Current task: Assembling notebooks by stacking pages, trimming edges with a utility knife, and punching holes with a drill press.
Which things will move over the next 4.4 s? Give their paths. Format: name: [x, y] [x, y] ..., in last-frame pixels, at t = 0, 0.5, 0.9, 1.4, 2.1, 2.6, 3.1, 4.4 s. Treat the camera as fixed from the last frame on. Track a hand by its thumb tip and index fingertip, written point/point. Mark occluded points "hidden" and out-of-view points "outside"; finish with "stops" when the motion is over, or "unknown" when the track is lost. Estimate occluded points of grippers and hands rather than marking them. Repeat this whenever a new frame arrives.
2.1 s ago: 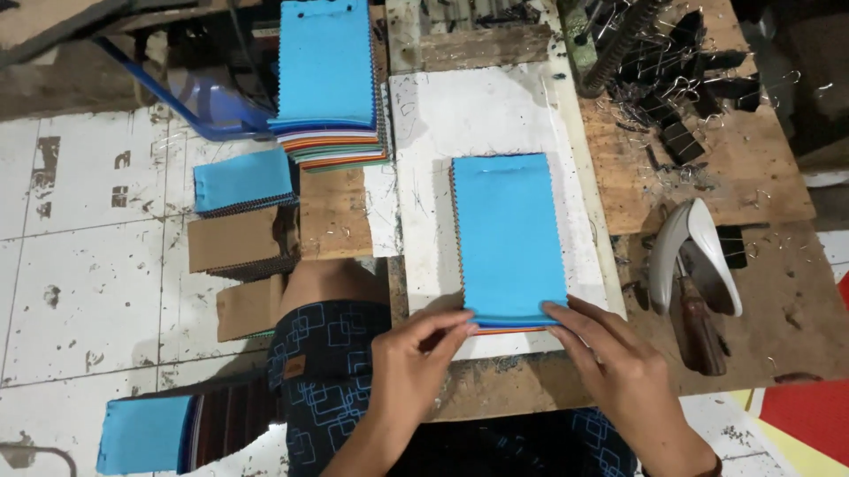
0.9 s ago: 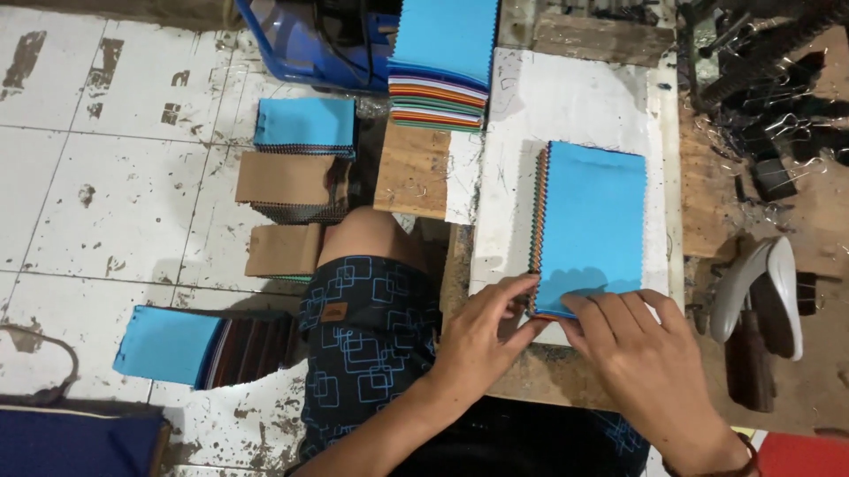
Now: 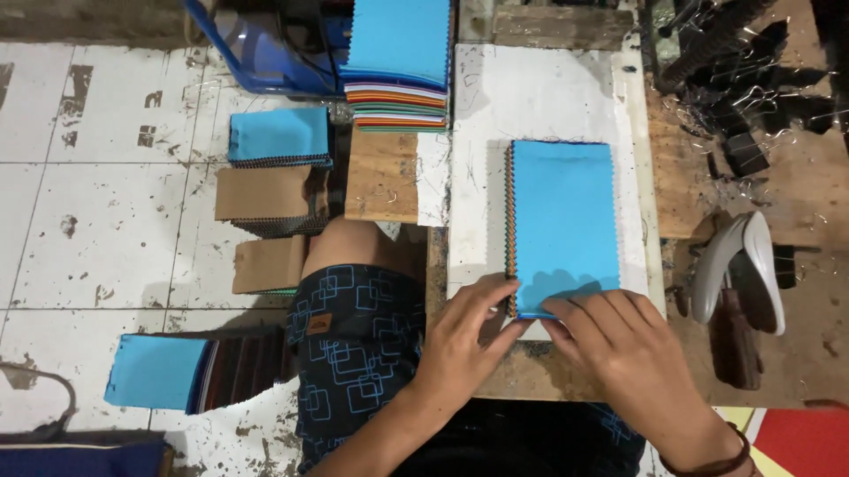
left hand: [522, 327]/[516, 284] [548, 308]/[517, 241] [591, 164]/[519, 135] [576, 180]/[517, 137] [576, 214]/[523, 171] [516, 306]/[511, 268] [513, 334]/[518, 314] [535, 302]/[535, 296]
right hand: [547, 329]/[557, 309] [637, 280]/[627, 255] [618, 175]/[617, 145] [618, 179]/[622, 142] [699, 210]/[652, 162] [572, 338]/[580, 296] [560, 309]/[555, 286] [574, 315]/[574, 299]

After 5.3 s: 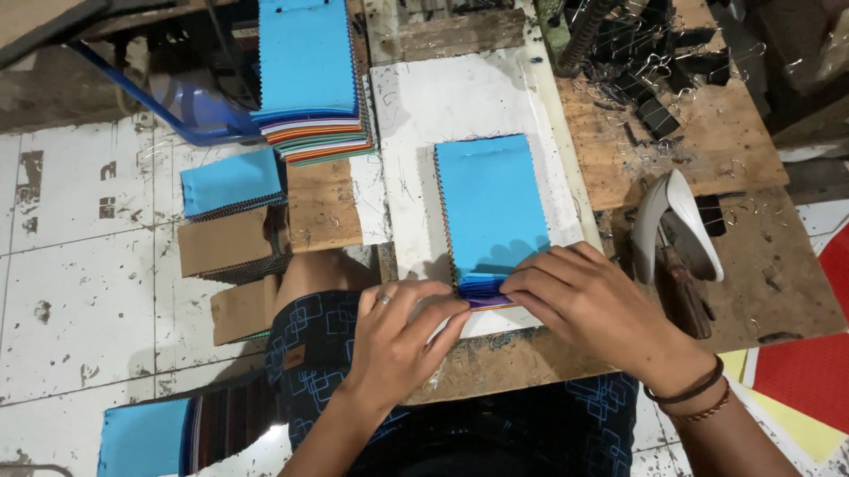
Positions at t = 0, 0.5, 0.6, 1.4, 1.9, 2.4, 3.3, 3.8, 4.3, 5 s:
left hand: [466, 311]/[462, 304] [471, 299]/[466, 293] [473, 299]/[468, 291] [471, 295]/[465, 292] [464, 316]/[449, 305] [464, 328]/[466, 310] [458, 322]/[467, 306] [470, 315]/[470, 300] [474, 315]/[471, 297] [459, 323]/[448, 304]
right hand: [516, 305]/[506, 288] [511, 304]/[506, 288] [511, 301]/[507, 288] [512, 300]/[506, 287] [515, 316]/[508, 269] [510, 313]/[500, 277] [516, 299]/[501, 273] [514, 299]/[501, 271] [518, 280]/[517, 252] [490, 315]/[496, 287]

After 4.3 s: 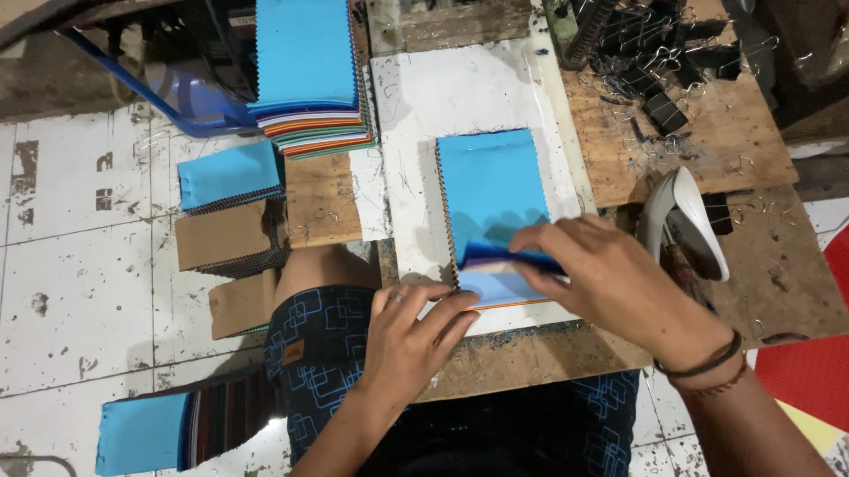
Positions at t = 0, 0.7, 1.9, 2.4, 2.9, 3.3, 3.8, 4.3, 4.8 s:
black binder clip: [718, 212] [718, 212] [718, 212] [732, 226] [747, 240] [491, 355] [493, 357] [472, 336] [483, 313]
left hand: [476, 314]/[473, 295] [460, 321]/[449, 301] [445, 281]/[458, 315] [470, 296]/[462, 315] [471, 291]/[462, 315] [491, 348]/[462, 304] [483, 339]/[456, 298] [473, 291]/[453, 318] [474, 295]/[456, 317]
right hand: [521, 279]/[520, 250] [492, 314]/[498, 286] [497, 320]/[495, 289] [753, 194]/[754, 204] [755, 291]/[733, 308] [532, 358]/[517, 366] [503, 378]/[499, 396] [487, 364]/[473, 398] [495, 346]/[480, 380]

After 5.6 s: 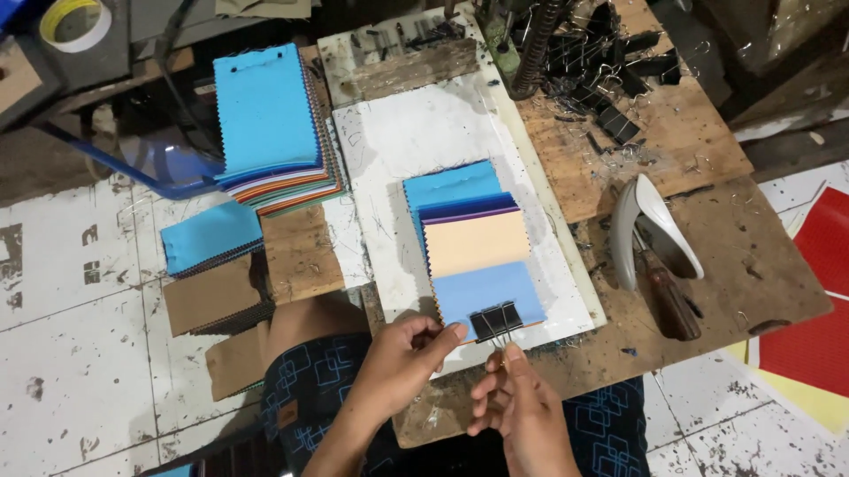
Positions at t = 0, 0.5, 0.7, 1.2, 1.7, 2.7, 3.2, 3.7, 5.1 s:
blue-topped fabric swatch booklet: [472, 249] [473, 253] [476, 253] [476, 252] [475, 256] [477, 269] [470, 278] [491, 280] [498, 253]
black binder clip: [496, 322] [488, 321] [488, 321] [488, 321] [481, 336] [476, 372] [468, 377] [434, 354] [415, 244]
left hand: [462, 327]/[453, 354] [452, 310]/[417, 305] [464, 262]/[413, 206] [437, 282]/[441, 263] [466, 309]/[420, 268] [452, 314]/[416, 264] [420, 376]/[426, 366] [420, 318]/[428, 321] [433, 254]/[391, 227]
right hand: [513, 345]/[486, 370] [553, 338]/[513, 354] [567, 275]/[567, 243] [562, 234]/[544, 222] [525, 275]/[524, 242] [528, 305]/[539, 262] [503, 186]/[489, 177] [573, 230]/[558, 220] [582, 236]/[575, 222]

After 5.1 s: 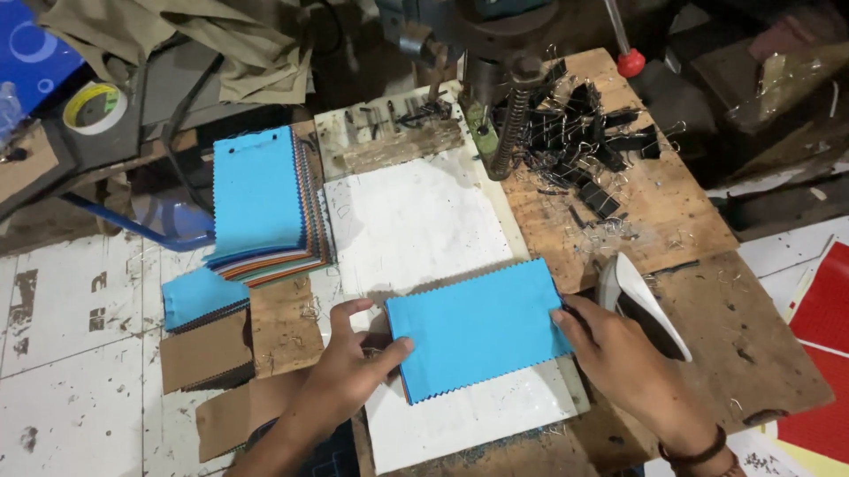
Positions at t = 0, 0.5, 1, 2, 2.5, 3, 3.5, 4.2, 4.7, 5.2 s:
blue-topped fabric swatch booklet: [478, 330] [462, 245] [431, 189] [433, 185] [431, 184] [428, 186] [428, 185] [428, 186] [435, 183] [438, 186]
black binder clip: [375, 347] [365, 255] [348, 189] [349, 198] [349, 205] [349, 196] [350, 197] stops
drill press feed handle with red knobs: [618, 27] [618, 27] [618, 27] [618, 27] [618, 27] [618, 27] [618, 27] [618, 27] [618, 27] outside
left hand: [406, 338]/[370, 303] [403, 254]/[358, 230] [371, 190]/[328, 182] [373, 193]/[344, 184] [393, 244]/[390, 216] [390, 241]/[394, 220] [394, 240]/[392, 219] [486, 218]/[467, 152] stops
right hand: [560, 317]/[556, 298] [537, 225]/[533, 219] [509, 170]/[505, 166] [512, 169]/[509, 153] [512, 221]/[512, 200] [512, 212]/[511, 198] [510, 212]/[510, 199] [511, 208]/[505, 192] unknown

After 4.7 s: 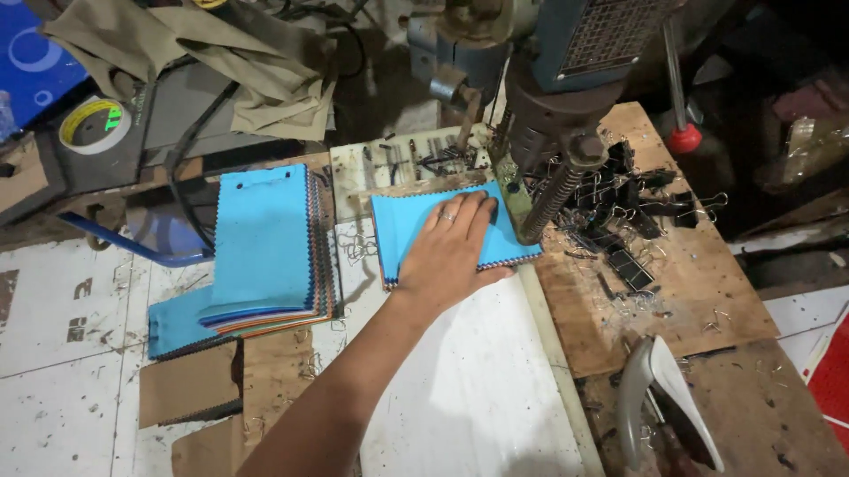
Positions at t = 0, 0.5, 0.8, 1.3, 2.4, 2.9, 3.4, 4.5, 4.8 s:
drill press feed handle with red knobs: [677, 80] [778, 33] [716, 71] [703, 65] hidden hidden outside outside outside
left hand: [507, 274]/[491, 202] [509, 276]/[492, 204] [513, 275]/[495, 199] [514, 274]/[496, 199] [519, 268]/[511, 215] [516, 269]/[509, 216] [517, 271]/[506, 219] [523, 276]/[496, 213] [520, 274]/[498, 212]

